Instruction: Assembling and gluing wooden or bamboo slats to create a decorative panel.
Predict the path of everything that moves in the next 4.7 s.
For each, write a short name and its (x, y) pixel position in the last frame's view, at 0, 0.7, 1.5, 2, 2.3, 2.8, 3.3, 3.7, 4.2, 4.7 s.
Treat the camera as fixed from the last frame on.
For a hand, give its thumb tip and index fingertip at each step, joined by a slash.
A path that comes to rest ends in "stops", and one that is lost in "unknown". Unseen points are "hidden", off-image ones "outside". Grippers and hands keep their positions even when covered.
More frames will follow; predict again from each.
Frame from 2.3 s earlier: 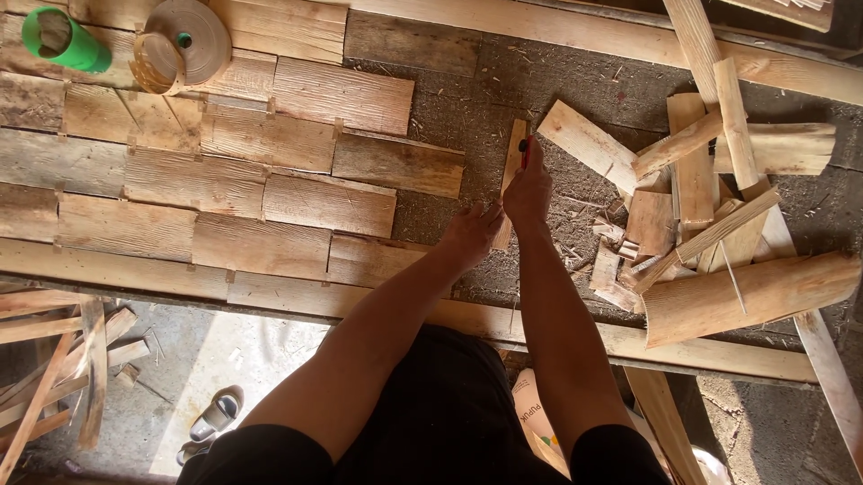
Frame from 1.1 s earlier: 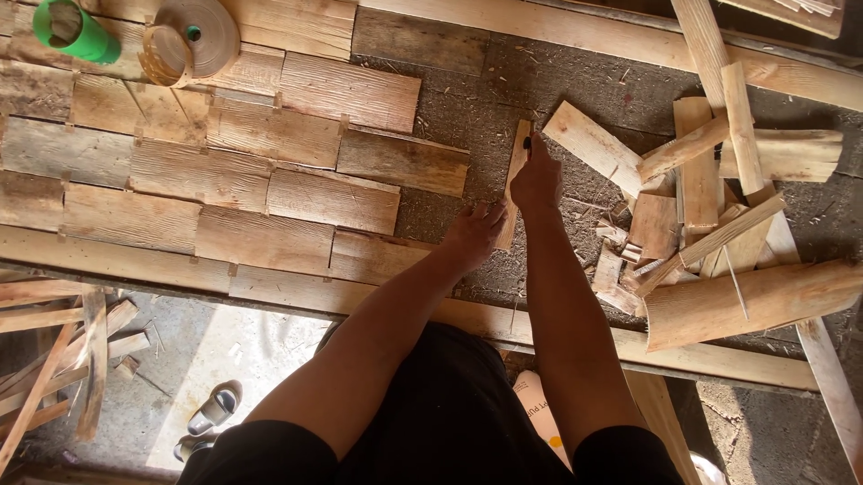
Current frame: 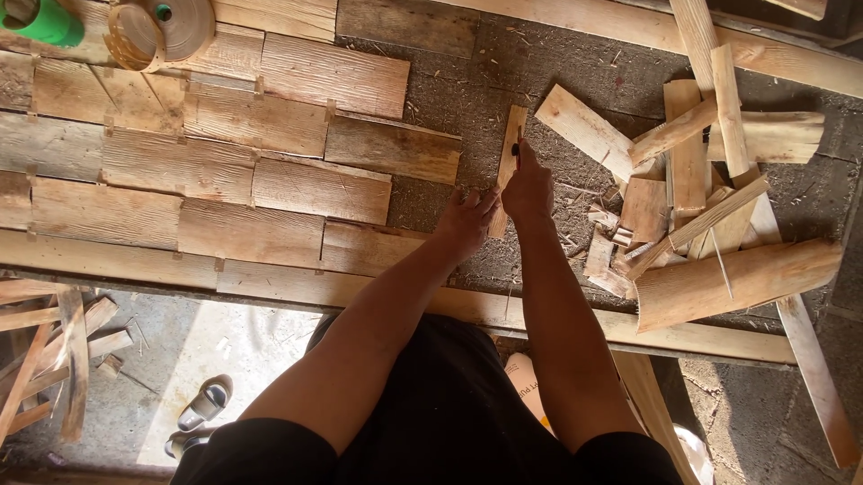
red utility knife: (518, 152) (514, 181) (511, 210) (509, 230) (506, 238) (507, 240) (504, 255) (502, 267) (509, 231) (504, 231)
right hand: (516, 175)/(523, 140) (516, 203)/(521, 168) (512, 230)/(518, 202) (512, 249)/(516, 220) (511, 257)/(512, 229) (508, 255)/(508, 230) (506, 276)/(507, 246) (507, 293)/(506, 259) (509, 250)/(518, 221) (506, 249)/(511, 222)

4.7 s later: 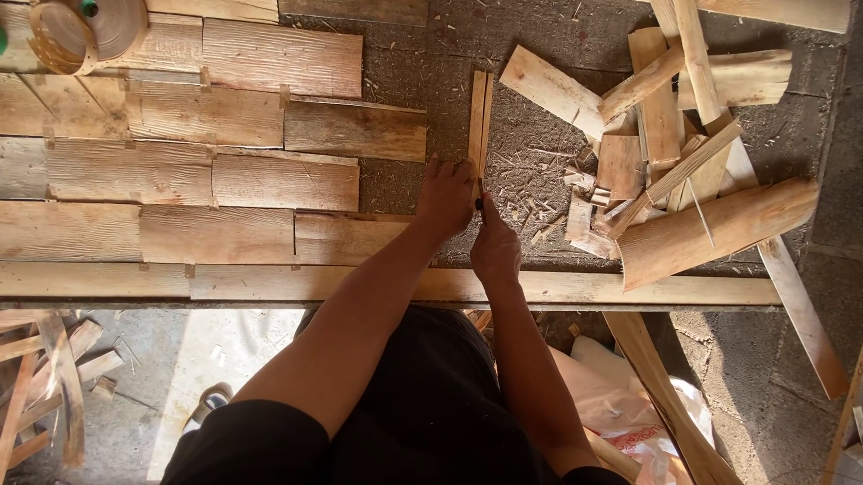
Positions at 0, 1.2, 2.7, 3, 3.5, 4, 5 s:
red utility knife: (480, 203) (536, 232) (549, 209) stops
narrow wooden slat: (477, 139) (481, 145) (411, 111) (389, 67) (357, 2) outside (367, 5)
left hand: (475, 202)/(468, 177) (463, 197)/(465, 187) (381, 108)/(383, 109) (345, 48)/(339, 41) (322, 60)/(318, 19) (317, 54)/(317, 7) (298, 57)/(300, 8)
right hand: (485, 223)/(488, 195) (533, 267)/(546, 229) (458, 121)/(455, 106) (440, 70)/(439, 59) (405, 9)/outside (397, 0)/outside (417, 6)/outside

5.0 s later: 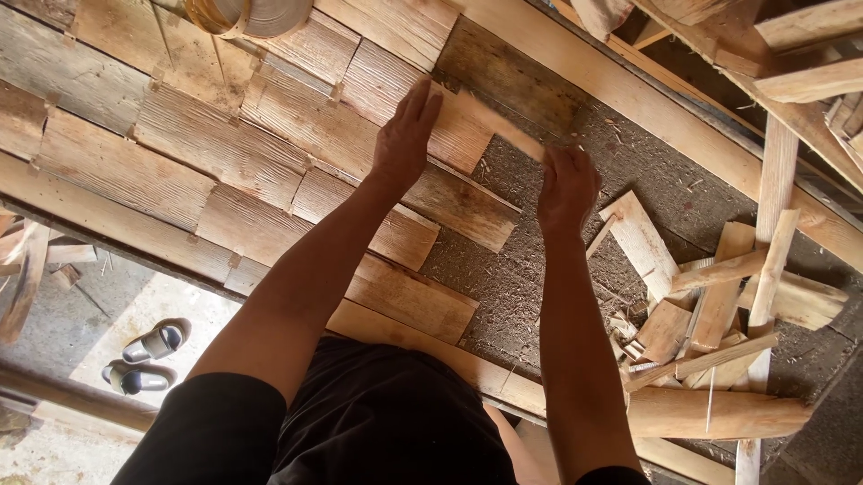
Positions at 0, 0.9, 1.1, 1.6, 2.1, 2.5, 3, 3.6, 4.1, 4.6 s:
red utility knife: (555, 380) (555, 380) (561, 372) (566, 362) (544, 273) (545, 257) (546, 257) (545, 254) (540, 263) (529, 279)
narrow wooden slat: (500, 125) (523, 286) (523, 286) (519, 278) stops
left hand: (406, 131)/(435, 91) (474, 316)/(484, 312) (477, 315)/(488, 307) (480, 332)/(506, 295) (476, 327)/(501, 290) (476, 323)/(502, 288) (476, 326)/(500, 289) stops
right hand: (546, 161)/(549, 150) (528, 329)/(534, 322) (532, 358)/(576, 361) (556, 356)/(564, 355) (532, 274)/(555, 256) (536, 260)/(556, 243) (537, 261)/(555, 244) (539, 262)/(552, 241) (519, 277)/(547, 250) (515, 290)/(539, 266)

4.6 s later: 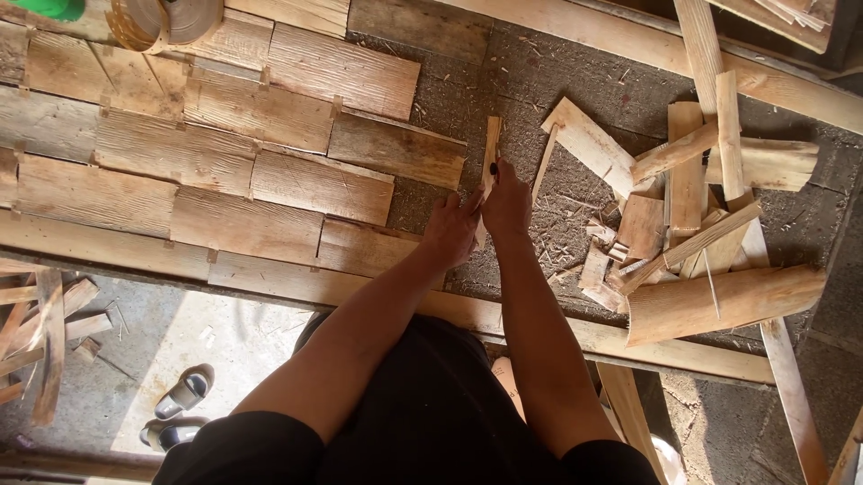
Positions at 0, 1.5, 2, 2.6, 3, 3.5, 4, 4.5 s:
red utility knife: (495, 170) (502, 194) (496, 205) (494, 234) (494, 278) (568, 260) (564, 250) (564, 250)
narrow wooden slat: (487, 181) (490, 181) (490, 184) (494, 183) (493, 185) (499, 186) (500, 167) (506, 140)
left hand: (467, 245)/(477, 200) (472, 248)/(481, 202) (471, 249)/(484, 203) (473, 248)/(488, 206) (476, 253)/(486, 208) (470, 244)/(486, 209) (404, 146)/(397, 113) (376, 78)/(365, 45)
right hand: (489, 190)/(502, 158) (501, 201)/(506, 180) (496, 212)/(503, 193) (496, 244)/(498, 224) (499, 287)/(502, 266) (556, 277)/(580, 252) (488, 222)/(506, 213) (509, 201)/(518, 196)

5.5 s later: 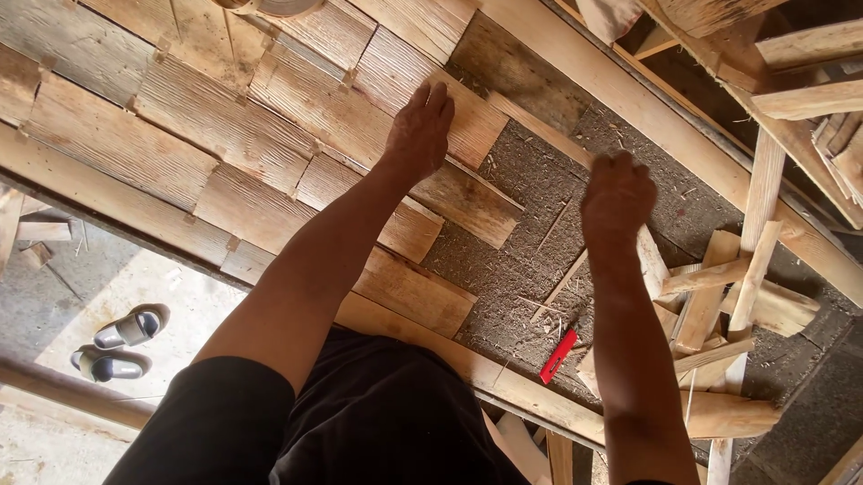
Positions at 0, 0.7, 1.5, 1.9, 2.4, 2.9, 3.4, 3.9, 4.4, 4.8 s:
narrow wooden slat: (542, 131) (592, 237) (570, 168) (525, 125) (496, 106) (490, 104) (496, 107) stops
left hand: (434, 128)/(444, 93) (489, 215)/(518, 182) (510, 190)/(509, 135) (505, 202)/(506, 190) (443, 112)/(427, 69) (445, 113)/(438, 69) stops
right hand: (607, 176)/(604, 171) (603, 295)/(616, 289) (586, 235)/(597, 226) (568, 180)/(574, 171) (548, 144)/(551, 145) (539, 145)/(544, 137) (556, 161)/(565, 152) (553, 154)/(557, 150) stops

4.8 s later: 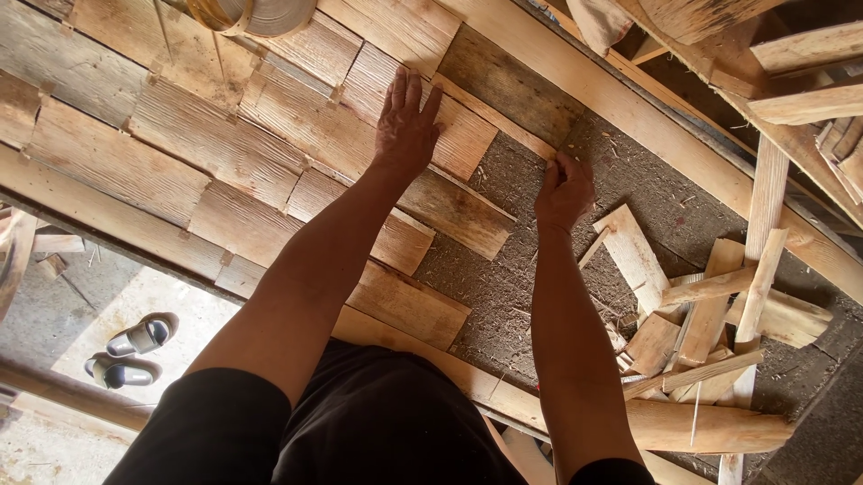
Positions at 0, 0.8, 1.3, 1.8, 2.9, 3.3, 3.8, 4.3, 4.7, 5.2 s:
red utility knife: (551, 377) (551, 377) (551, 377) (551, 377) (551, 377) (558, 361) (565, 352) (566, 211) (561, 189) (557, 181)
left hand: (441, 125)/(436, 82) (441, 121)/(436, 77) (441, 123)/(437, 77) (514, 180)/(523, 129) (520, 188)/(544, 149) (523, 193)/(547, 153) stops
right hand: (553, 161)/(557, 156) (550, 186)/(553, 141) (549, 188)/(554, 141) (548, 197)/(556, 152) (550, 290)/(574, 284) (543, 348)/(573, 350) (550, 348)/(560, 353) (535, 218)/(563, 199) (534, 200)/(557, 180) (532, 195)/(557, 175)

